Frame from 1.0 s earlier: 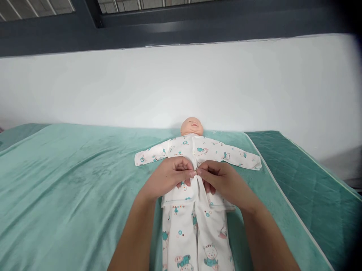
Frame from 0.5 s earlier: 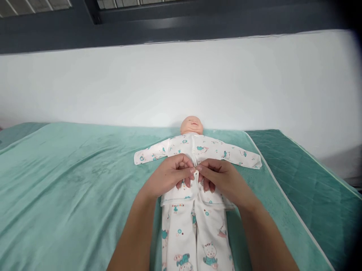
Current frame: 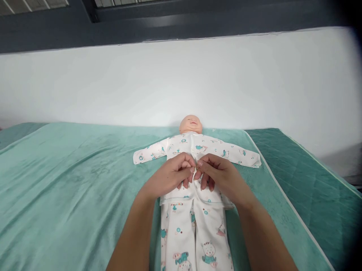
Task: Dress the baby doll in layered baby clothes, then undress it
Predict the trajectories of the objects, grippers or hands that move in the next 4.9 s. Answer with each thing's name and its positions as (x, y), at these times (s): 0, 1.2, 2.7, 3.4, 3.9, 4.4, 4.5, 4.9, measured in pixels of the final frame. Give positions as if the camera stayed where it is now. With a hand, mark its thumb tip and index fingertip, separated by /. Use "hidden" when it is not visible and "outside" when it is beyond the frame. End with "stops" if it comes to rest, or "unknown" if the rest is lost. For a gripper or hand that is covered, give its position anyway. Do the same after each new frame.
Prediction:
left hand: (194, 169)/(196, 169) (193, 170)/(192, 175) (194, 174)/(193, 174) (186, 175)/(191, 174) (189, 178)/(189, 172) (189, 166)/(190, 174) (191, 165)/(189, 174) (184, 153)/(189, 146)
right hand: (198, 160)/(199, 171) (199, 172)/(196, 174) (197, 169)/(199, 173) (196, 172)/(198, 174) (195, 172)/(196, 174) (200, 163)/(200, 166) (208, 156)/(207, 157) (199, 160)/(198, 147)

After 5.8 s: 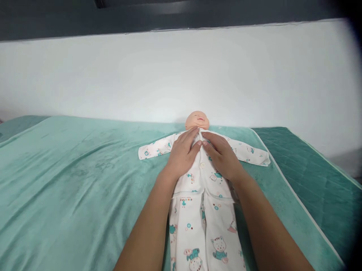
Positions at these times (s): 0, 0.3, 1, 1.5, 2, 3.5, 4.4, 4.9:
left hand: (200, 142)/(203, 129) (201, 142)/(205, 132) (200, 142)/(202, 130) (201, 142)/(202, 130) (200, 142)/(202, 131) (189, 140)/(193, 134) (143, 157)/(144, 146) (136, 159)/(139, 144)
right hand: (204, 143)/(199, 136) (203, 144)/(200, 135) (204, 144)/(198, 136) (205, 144)/(200, 137) (202, 145)/(197, 137) (216, 140)/(211, 135) (258, 167)/(262, 155) (257, 166)/(258, 154)

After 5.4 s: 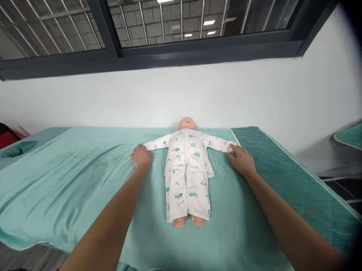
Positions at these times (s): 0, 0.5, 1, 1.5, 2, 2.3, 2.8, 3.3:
left hand: (145, 152)/(146, 146) (145, 151)/(146, 149) (149, 162)/(148, 153) (166, 177)/(167, 176) (173, 223)/(176, 215) (175, 232)/(177, 225) (170, 230)/(169, 226) (128, 222)/(132, 219)
right hand: (229, 152)/(230, 144) (231, 151)/(233, 144) (229, 162)/(234, 151) (212, 187)/(209, 174) (202, 220)/(202, 197) (206, 232)/(204, 225) (199, 233)/(208, 227) (234, 218)/(219, 202)

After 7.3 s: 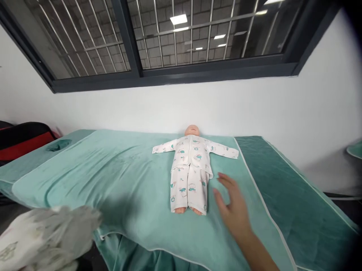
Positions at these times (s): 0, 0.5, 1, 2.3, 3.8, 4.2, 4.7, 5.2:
white printed baby pajama top: (191, 151) (191, 151) (191, 151) (189, 143) stops
bundle of cream baby clothes: hidden (198, 199) hidden (281, 203) stops
right hand: (217, 192)/(218, 179) (205, 208)/(202, 178) unknown

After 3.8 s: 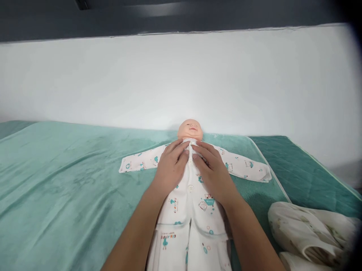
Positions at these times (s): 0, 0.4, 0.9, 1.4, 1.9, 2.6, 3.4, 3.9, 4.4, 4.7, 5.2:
white printed baby pajama top: (191, 177) (190, 177) (189, 177) (189, 176) (189, 176) (189, 182) (191, 189) (190, 191) stops
left hand: (187, 150)/(192, 142) (186, 150)/(193, 143) (186, 152)/(195, 145) (185, 152)/(195, 145) (185, 152)/(195, 144) (186, 153)/(191, 154) (186, 169)/(192, 161) (186, 170)/(194, 161) (186, 170)/(194, 162) (182, 171)/(196, 164) (181, 174)/(198, 172)
right hand: (196, 155)/(190, 148) (197, 156)/(195, 143) (196, 157)/(190, 142) (196, 156)/(192, 145) (196, 156)/(193, 144) (198, 157)/(197, 148) (203, 174)/(195, 167) (204, 175)/(195, 167) (202, 175)/(193, 167) (204, 175)/(198, 163) (195, 176)/(192, 161)

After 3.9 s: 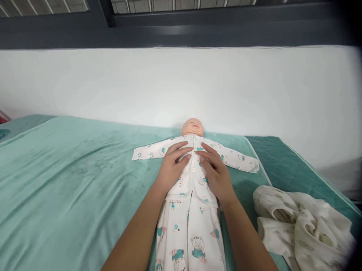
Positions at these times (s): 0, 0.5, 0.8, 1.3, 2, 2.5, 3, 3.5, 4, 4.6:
left hand: (189, 155)/(195, 148) (189, 155)/(195, 149) (186, 156)/(197, 151) (185, 158)/(198, 157) (183, 158)/(196, 157) (183, 157)/(194, 158) (191, 170)/(193, 172) (192, 171)/(192, 174) (192, 170)/(193, 170) (192, 168)/(195, 169)
right hand: (203, 158)/(196, 153) (201, 159)/(195, 153) (202, 159)/(198, 150) (196, 160)/(194, 149) (196, 161)/(196, 153) (198, 160)/(198, 157) (197, 167)/(197, 168) (197, 170)/(196, 171) (196, 169)/(196, 171) (194, 172)/(195, 172)

